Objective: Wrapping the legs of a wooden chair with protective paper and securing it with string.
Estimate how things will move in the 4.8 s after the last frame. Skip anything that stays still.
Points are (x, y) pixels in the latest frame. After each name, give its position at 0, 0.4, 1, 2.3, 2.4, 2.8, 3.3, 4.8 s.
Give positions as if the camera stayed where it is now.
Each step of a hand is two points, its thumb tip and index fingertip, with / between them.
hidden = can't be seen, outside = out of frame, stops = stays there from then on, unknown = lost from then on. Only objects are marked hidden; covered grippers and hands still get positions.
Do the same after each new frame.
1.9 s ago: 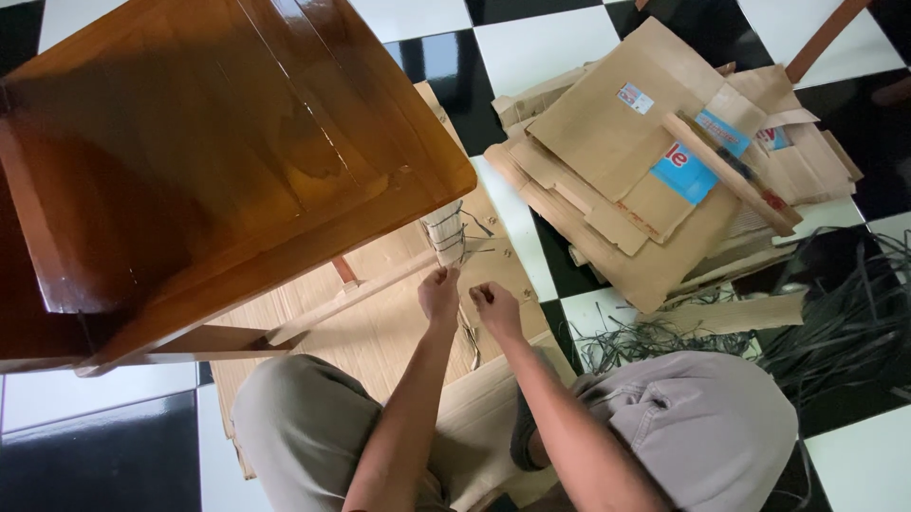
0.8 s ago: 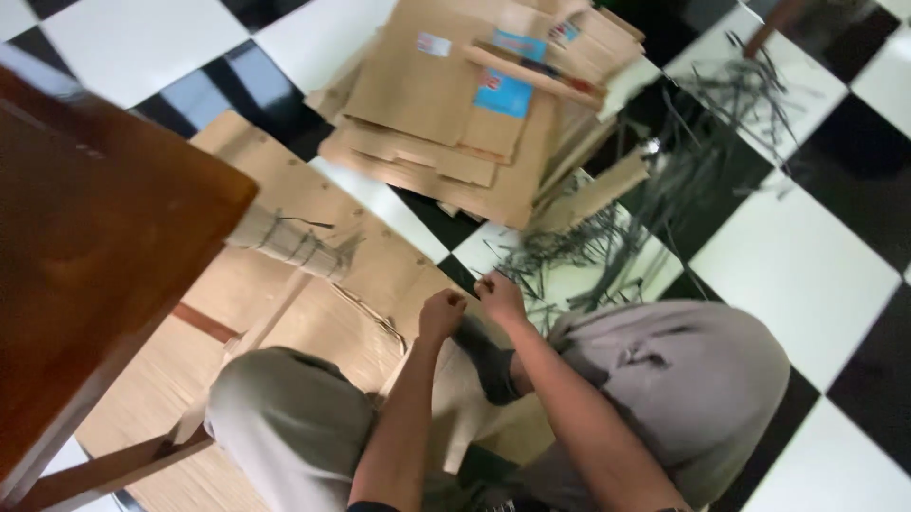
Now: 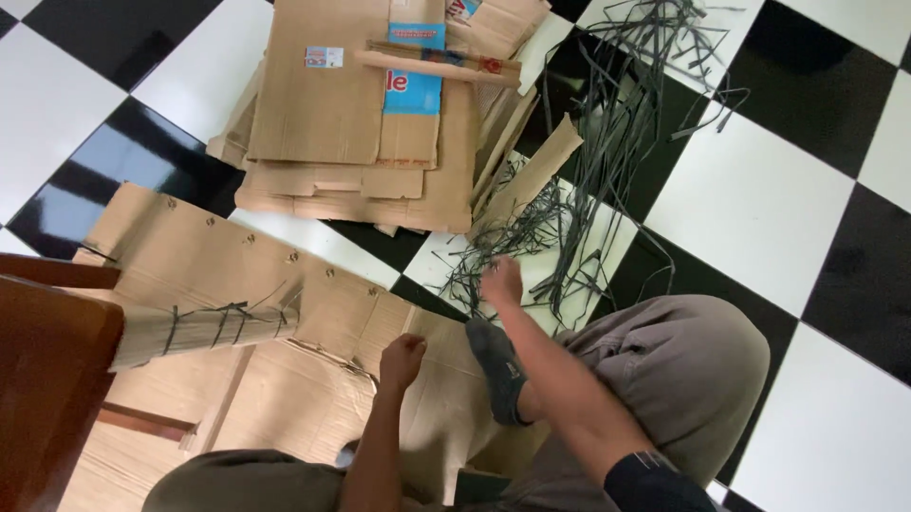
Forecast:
short black string piece: hidden hidden hidden (475, 199) (452, 193) (388, 287) (407, 307) hidden
left hand: (422, 345)/(421, 341) (420, 353)/(417, 349) (416, 351)/(416, 346) (414, 344)/(416, 339) (408, 337)/(411, 332) (381, 290)/(384, 281) (353, 316)/(358, 318) (390, 330)/(392, 325)
right hand: (488, 265)/(494, 259) (507, 210)/(511, 201) (493, 256)/(498, 248) (475, 201)/(481, 193) (453, 206)/(461, 198) (393, 287)/(391, 282) (432, 300)/(430, 302) (460, 282)/(459, 292)

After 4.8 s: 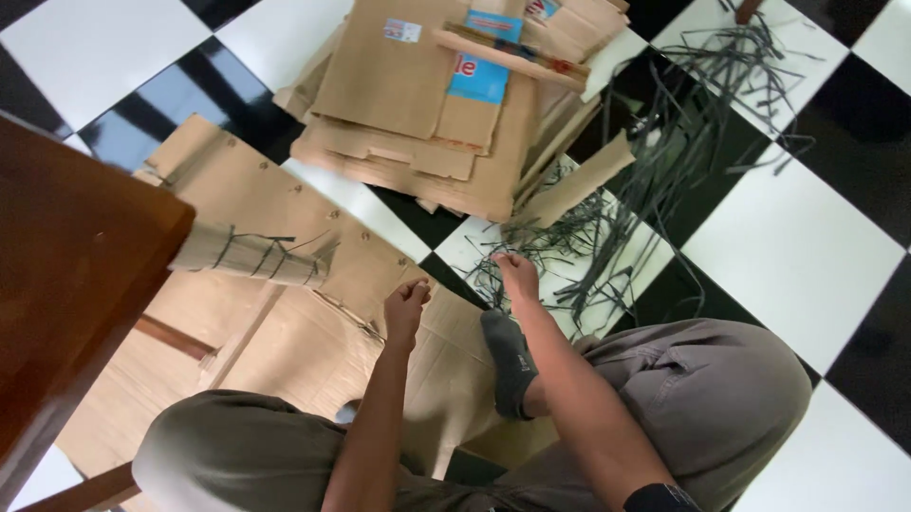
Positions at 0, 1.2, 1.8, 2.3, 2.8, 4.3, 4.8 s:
thin dark tying string: (360, 323) (397, 312) (294, 333) (275, 323) (324, 286) (311, 264) (315, 260)
left hand: (424, 285)/(426, 282) (370, 331)/(374, 324) (235, 360)/(246, 360) (217, 334)/(225, 333) (291, 291)/(289, 290) (281, 263)/(286, 267) (271, 260)/(279, 269)
right hand: (500, 255)/(496, 265) (379, 295)/(384, 300) (303, 342)/(310, 350) (346, 304)/(355, 303) (318, 296)/(327, 303) (282, 256)/(290, 269) (286, 278)/(296, 289)

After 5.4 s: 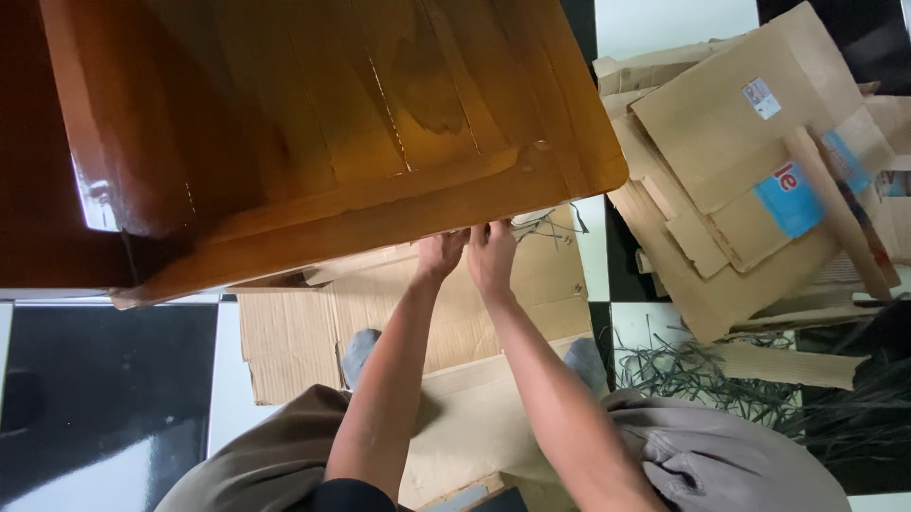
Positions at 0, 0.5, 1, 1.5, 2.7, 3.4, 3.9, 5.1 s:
left hand: (461, 231)/(462, 239) (474, 236)/(465, 251) (477, 225)/(467, 236) (472, 227)/(468, 227) (471, 229)/(469, 225) (469, 228)/(470, 225) (477, 224)/(477, 223) (483, 225)/(476, 226)
right hand: (477, 217)/(479, 216) (475, 215)/(481, 204) (484, 231)/(482, 218) (472, 258)/(477, 233) (474, 248)/(480, 240) (475, 247)/(477, 249) (487, 252)/(485, 255) (490, 261)/(484, 256)

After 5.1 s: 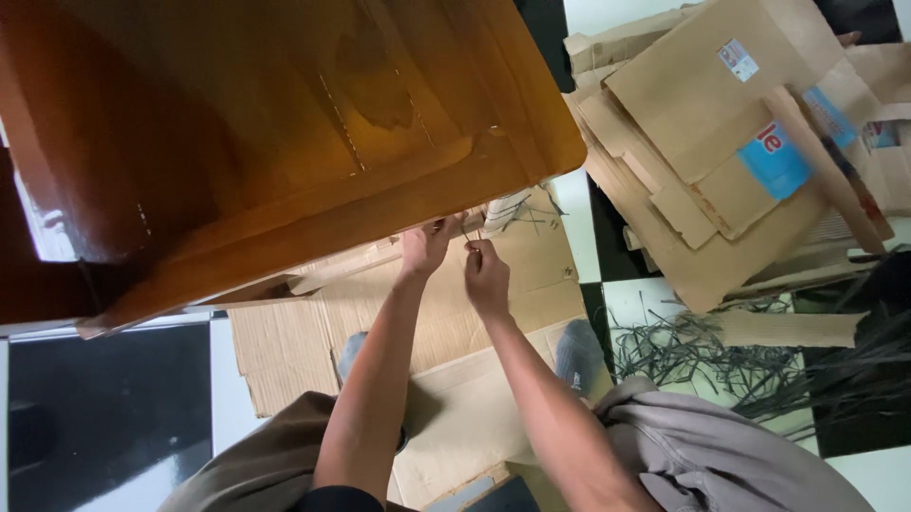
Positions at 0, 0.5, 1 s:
left hand: (460, 216)/(454, 217) (464, 234)/(464, 227) (465, 239)/(465, 228)

